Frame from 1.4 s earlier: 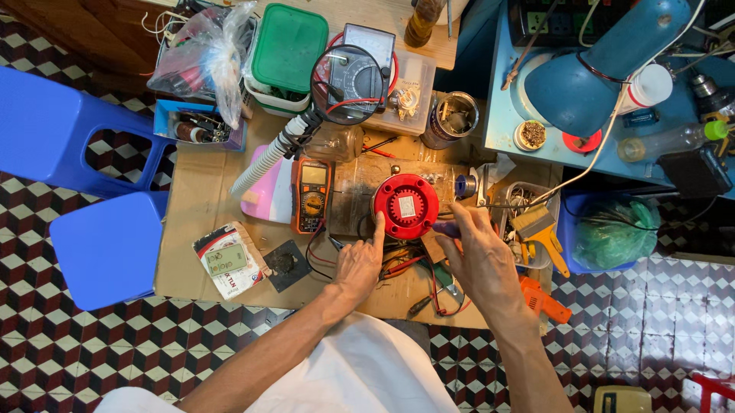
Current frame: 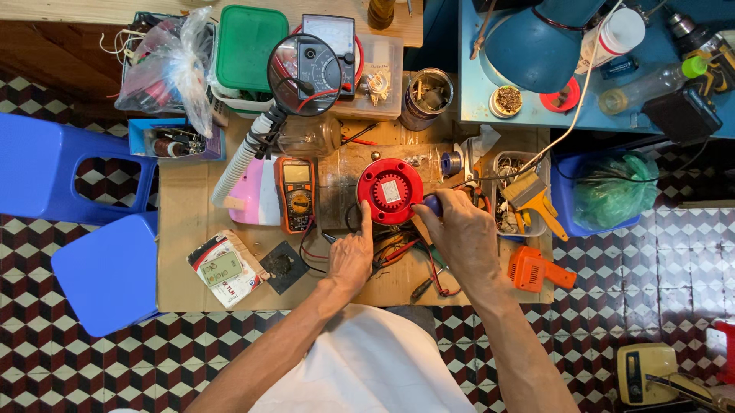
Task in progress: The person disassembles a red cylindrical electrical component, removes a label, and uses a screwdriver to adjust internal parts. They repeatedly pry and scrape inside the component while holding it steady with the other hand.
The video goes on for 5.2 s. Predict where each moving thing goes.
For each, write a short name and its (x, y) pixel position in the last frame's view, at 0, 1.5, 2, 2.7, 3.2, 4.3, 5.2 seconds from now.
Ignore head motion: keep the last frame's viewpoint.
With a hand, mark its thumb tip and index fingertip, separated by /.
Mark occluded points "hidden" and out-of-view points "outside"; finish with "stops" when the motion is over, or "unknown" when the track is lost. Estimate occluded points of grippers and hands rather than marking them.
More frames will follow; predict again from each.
purple-handled screwdriver: (430, 205) (429, 203) (438, 228) (424, 240) (425, 245) (408, 248) (406, 193)
left hand: (359, 253)/(361, 199) (364, 247)/(358, 199) (358, 220)/(365, 217) (358, 207)/(366, 221) (353, 209)/(360, 215) (354, 203)/(364, 211) (370, 168)/(386, 162)
right hand: (414, 208)/(438, 200) (416, 205)/(431, 181) (467, 228)/(478, 213) (454, 244)/(464, 226) (453, 255)/(465, 239) (421, 272)/(435, 251) (411, 208)/(425, 190)

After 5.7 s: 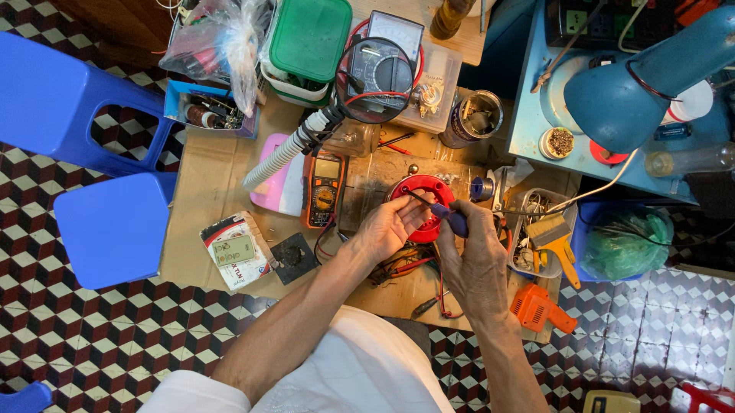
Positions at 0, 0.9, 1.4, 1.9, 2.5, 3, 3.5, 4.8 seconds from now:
purple-handled screwdriver: (442, 212) (425, 183) (426, 183) (417, 181) (418, 185) (422, 175) (424, 182) (414, 181)
left hand: (411, 188)/(426, 186) (403, 209)/(384, 177) (408, 201)/(397, 164) (409, 202)/(398, 165) (410, 201)/(399, 162) (415, 200)/(408, 165) (417, 201)/(405, 161) (431, 196)/(432, 171)
right hand: (442, 224)/(457, 204) (417, 189)/(424, 165) (411, 184)/(425, 167) (407, 182)/(415, 151) (408, 193)/(414, 156) (419, 180)/(440, 180) (418, 187)/(429, 169) (419, 188)/(435, 177)

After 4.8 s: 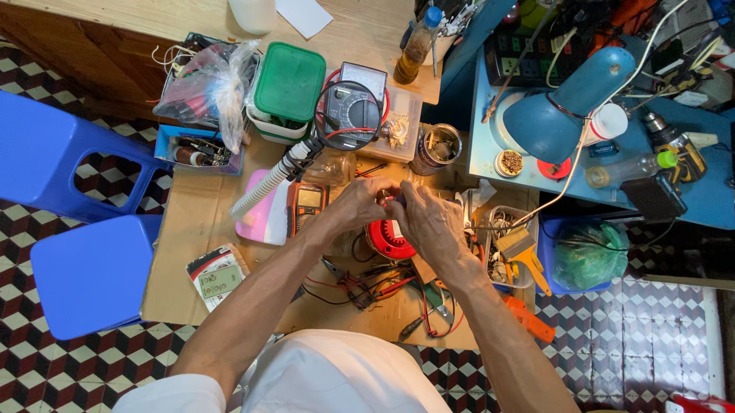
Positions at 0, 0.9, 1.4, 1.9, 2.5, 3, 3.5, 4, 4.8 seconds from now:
left hand: (404, 215)/(403, 193) (384, 229)/(378, 201) (382, 227)/(370, 201) (381, 228)/(367, 202) stops
right hand: (393, 208)/(406, 198) (392, 208)/(402, 199) (393, 206)/(413, 202) (378, 212)/(394, 169) (384, 208)/(395, 191) (386, 209)/(402, 194) (388, 209)/(393, 196) (388, 209)/(397, 196) (389, 200)/(407, 198)

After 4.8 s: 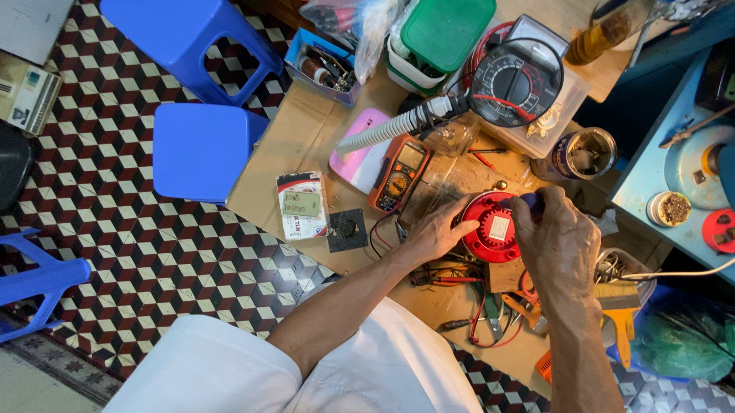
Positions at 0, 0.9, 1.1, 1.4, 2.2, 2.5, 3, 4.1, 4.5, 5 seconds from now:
purple-handled screwdriver: (524, 202) (557, 300) (547, 305) (524, 323) (510, 355) (514, 335) (520, 310) (504, 271) stops
left hand: (479, 223)/(475, 191) (339, 194)/(344, 194) (344, 200)/(346, 199) (437, 234)/(439, 238) (477, 268)/(485, 274) (476, 258)/(481, 261) (475, 256)/(482, 258) (463, 264)/(458, 254) (483, 271)/(501, 254) (487, 285)/(510, 268)
right hand: (516, 203)/(539, 210) (581, 322)/(602, 317) (570, 331)/(588, 326) (545, 355)/(566, 346) (501, 388)/(528, 388) (499, 369)/(524, 360) (511, 336)/(531, 322) (494, 268)/(517, 275) (495, 274)/(532, 258) (500, 290)/(513, 270)

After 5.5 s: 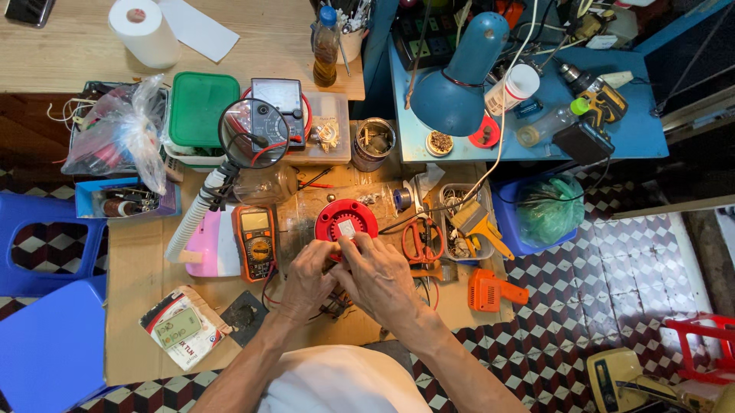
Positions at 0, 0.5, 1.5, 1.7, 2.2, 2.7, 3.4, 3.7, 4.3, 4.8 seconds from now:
purple-handled screwdriver: (338, 257) (334, 255) hidden hidden hidden (340, 244) (336, 247) (354, 239) (351, 238) (342, 242)
left hand: (344, 263)/(338, 247) (346, 261)/(340, 241) (354, 265)/(333, 198) (348, 259)/(330, 186) (352, 262)/(329, 188) (352, 259)/(315, 191) (351, 258)/(314, 192) (352, 258)/(316, 195) stops
right hand: (343, 268)/(345, 244) (342, 268)/(348, 246) (339, 263)/(357, 252) (357, 278)/(345, 255) (355, 271)/(349, 250) (332, 251)/(349, 237) (330, 257)/(341, 230) (342, 248)/(367, 236) (340, 244)/(364, 236) (333, 247)/(346, 235)

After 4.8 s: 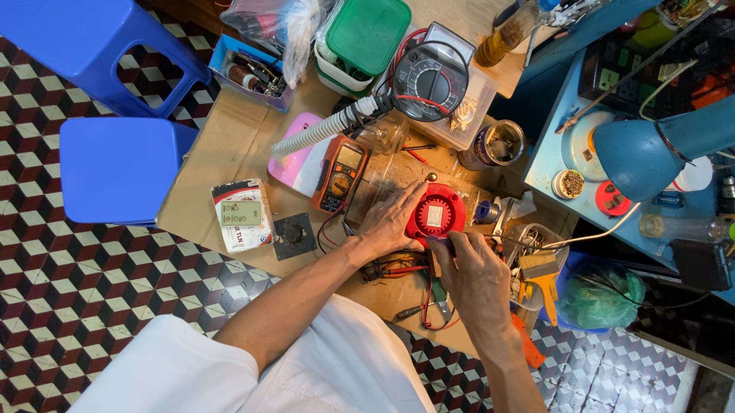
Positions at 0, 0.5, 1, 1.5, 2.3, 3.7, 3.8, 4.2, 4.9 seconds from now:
purple-handled screwdriver: (443, 244) (433, 243) (432, 241) (437, 239) (464, 272) (471, 272) (472, 274) (474, 274) (482, 277)
left hand: (423, 254)/(424, 181) (424, 252)/(423, 180) (419, 253)/(419, 183) (423, 252)/(422, 181) (281, 210)/(285, 204) (405, 204)/(410, 197) (407, 205)/(412, 197) (412, 206)/(417, 191) (431, 212)/(429, 207)
right hand: (433, 245)/(450, 240) (431, 257)/(444, 234) (425, 249)/(441, 232) (429, 241)/(446, 230) (491, 292)/(507, 283) (497, 302)/(507, 291) (497, 303)/(507, 293) (506, 304)/(507, 298) (485, 305)/(506, 292)

